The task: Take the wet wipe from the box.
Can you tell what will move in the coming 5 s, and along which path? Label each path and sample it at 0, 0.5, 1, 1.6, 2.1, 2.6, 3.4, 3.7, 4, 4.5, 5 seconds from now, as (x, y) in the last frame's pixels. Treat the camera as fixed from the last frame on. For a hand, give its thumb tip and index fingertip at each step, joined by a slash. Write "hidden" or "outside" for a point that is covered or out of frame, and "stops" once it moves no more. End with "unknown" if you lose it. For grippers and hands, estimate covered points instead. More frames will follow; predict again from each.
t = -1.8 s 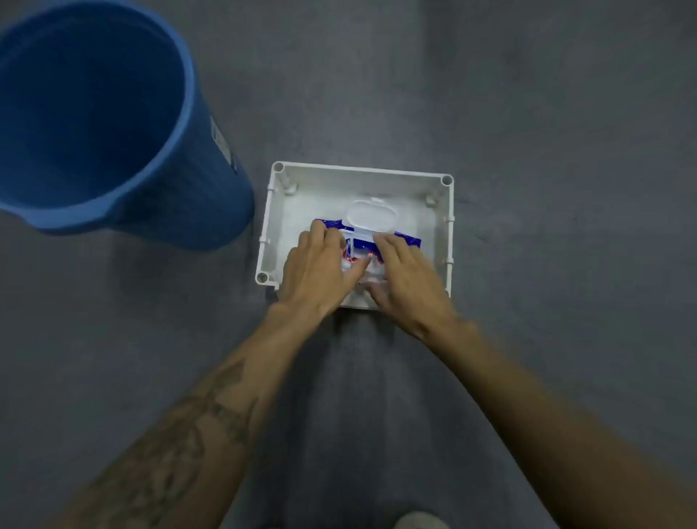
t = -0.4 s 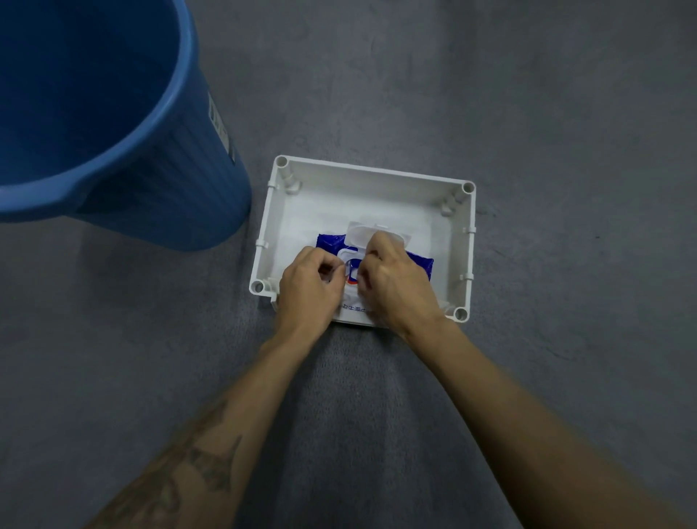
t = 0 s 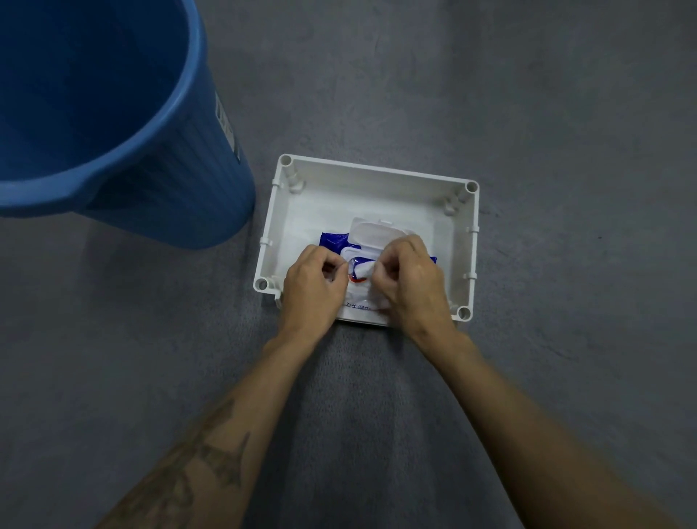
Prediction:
white wet wipe: (365, 268) (365, 265) (368, 263) (387, 246) (392, 245) (389, 253) (390, 257) (387, 259) (386, 263) (391, 263) (394, 260)
left hand: (342, 265)/(341, 267) (344, 266)/(343, 266) (366, 266)/(357, 268) (351, 271)/(348, 276) (352, 274)/(345, 279) (377, 240)/(374, 259) (371, 252)/(374, 230) (368, 254)/(372, 233) (368, 251)/(364, 232) (375, 259)/(366, 237) (379, 263)/(369, 235)
right hand: (379, 265)/(385, 268) (359, 270)/(373, 256) (376, 262)/(376, 263) (427, 230)/(421, 235) (431, 241)/(421, 232) (388, 238)/(417, 224) (395, 250)/(414, 214) (389, 254)/(415, 223) (400, 255)/(400, 237) (417, 242)/(410, 233) (420, 241)/(415, 231)

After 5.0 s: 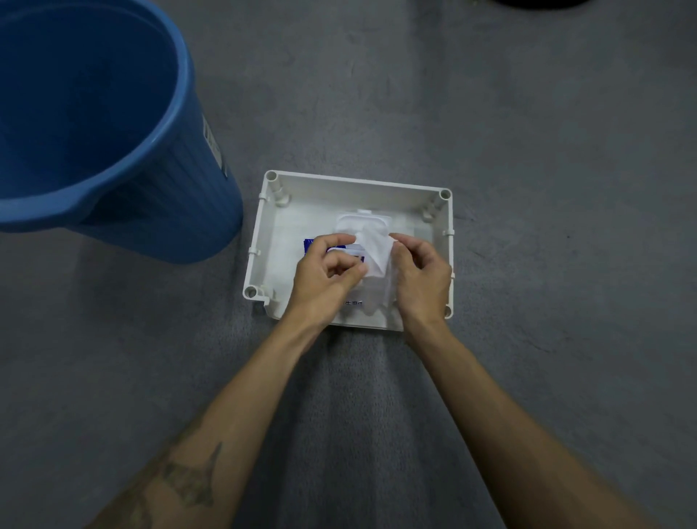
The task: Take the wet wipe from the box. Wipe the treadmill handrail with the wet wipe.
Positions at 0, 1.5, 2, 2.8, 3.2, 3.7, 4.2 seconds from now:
white wet wipe: (375, 265) (374, 258) (592, 199) hidden hidden hidden hidden
left hand: (361, 268)/(351, 242) (338, 268)/(320, 225) (381, 256)/(343, 154) unknown
right hand: (398, 247)/(393, 237) (403, 247)/(388, 242) (519, 244)/(428, 183) unknown

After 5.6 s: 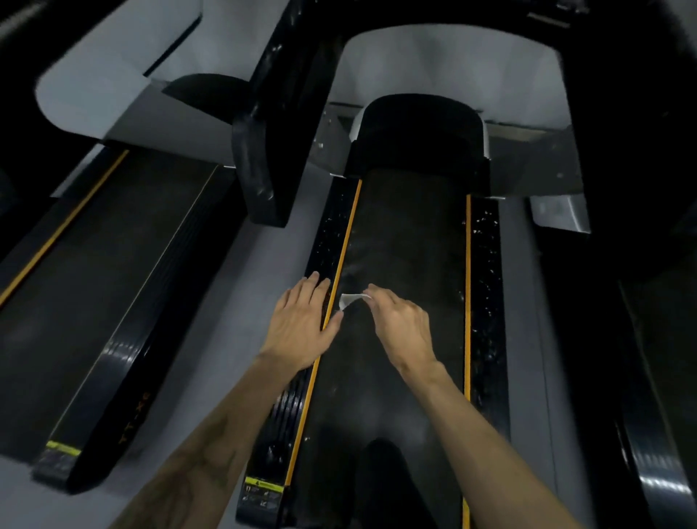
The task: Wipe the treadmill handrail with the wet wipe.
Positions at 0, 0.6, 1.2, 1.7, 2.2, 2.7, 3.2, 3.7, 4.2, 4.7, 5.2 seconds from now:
white wet wipe: (355, 300) (343, 103) outside outside outside outside stops
left hand: (339, 309)/(324, 277) (326, 94)/(307, 81) (321, 1)/(298, 4) outside outside outside/(289, 1) (319, 2)/outside (318, 9)/outside stops
right hand: (371, 298)/(373, 292) (356, 98)/(360, 94) outside outside outside outside outside/(294, 3) outside outside outside outside

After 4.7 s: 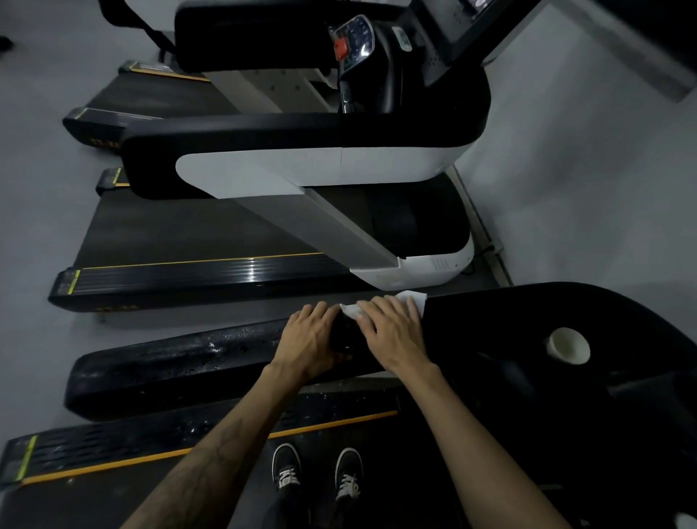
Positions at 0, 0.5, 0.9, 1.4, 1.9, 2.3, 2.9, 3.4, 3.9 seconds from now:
white wet wipe: (389, 307) (395, 309) (397, 312) (394, 322) (389, 326) (383, 328) (396, 327) (389, 331) (368, 328)
right hand: (362, 312)/(362, 304) (370, 322)/(373, 300) (372, 329)/(378, 303) (364, 346)/(378, 316) (360, 351)/(372, 319) (357, 360)/(367, 325) (368, 365)/(380, 331) (368, 367)/(375, 332) (357, 362)/(363, 327)

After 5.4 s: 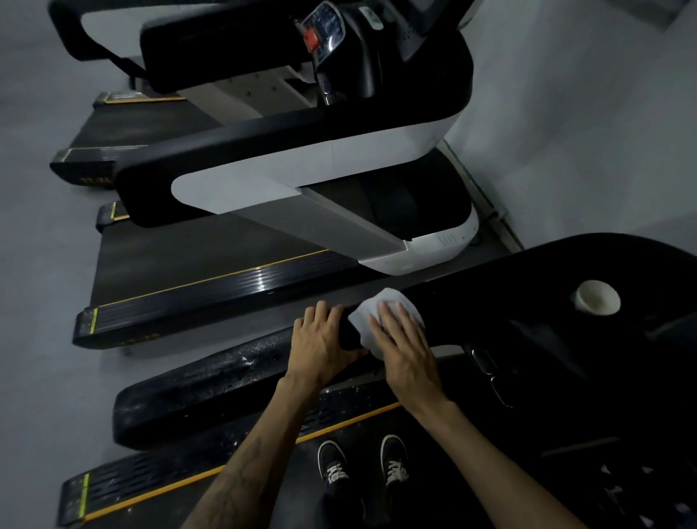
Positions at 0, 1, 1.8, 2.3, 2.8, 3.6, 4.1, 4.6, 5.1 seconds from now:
white wet wipe: (386, 320) (381, 315) (383, 314) (381, 315) (366, 311) (359, 311) (338, 317) (333, 322) (347, 324)
left hand: (365, 351)/(341, 309) (331, 354)/(307, 308) (331, 354)/(307, 310) (333, 354)/(307, 310) (331, 355)/(307, 312) (299, 369)/(275, 321) stops
right hand: (393, 345)/(377, 312) (373, 325)/(372, 301) (367, 319)/(369, 298) (354, 313)/(360, 305) (342, 311)/(344, 306) (338, 307)/(335, 307) (317, 322)/(314, 316) (320, 330)/(314, 314) (329, 331)/(325, 311)

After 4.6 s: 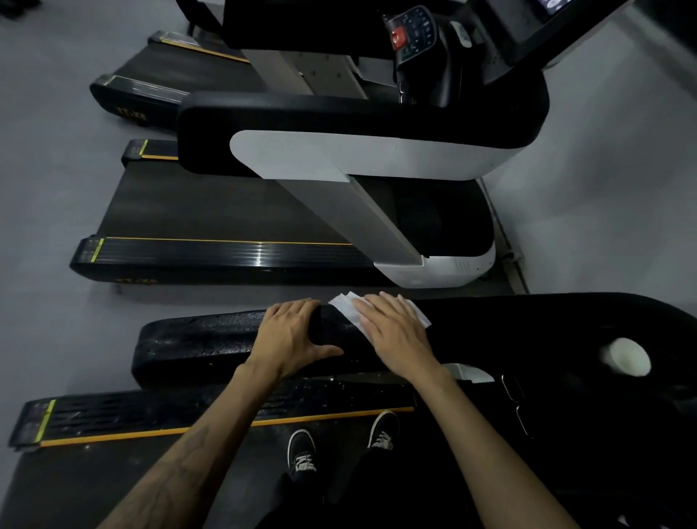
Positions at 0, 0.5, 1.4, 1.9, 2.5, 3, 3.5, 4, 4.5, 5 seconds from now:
white wet wipe: (379, 312) (392, 317) (395, 320) (386, 324) (350, 325) (331, 329) (332, 329) (335, 326) (342, 325) (339, 320)
left hand: (343, 347)/(319, 298) (343, 346)/(318, 299) (342, 344)/(317, 295) (339, 345)/(315, 292) (293, 352)/(277, 299) (290, 354)/(274, 311) (293, 355)/(276, 313) (292, 354)/(276, 308) (287, 351)/(272, 299) (270, 351)/(251, 302)
right hand: (367, 315)/(360, 300) (375, 319)/(371, 300) (377, 320)/(380, 299) (361, 324)/(367, 299) (331, 336)/(333, 308) (315, 346)/(316, 315) (319, 347)/(315, 317) (314, 337)/(321, 306) (314, 325)/(323, 303) (307, 308)/(317, 302)

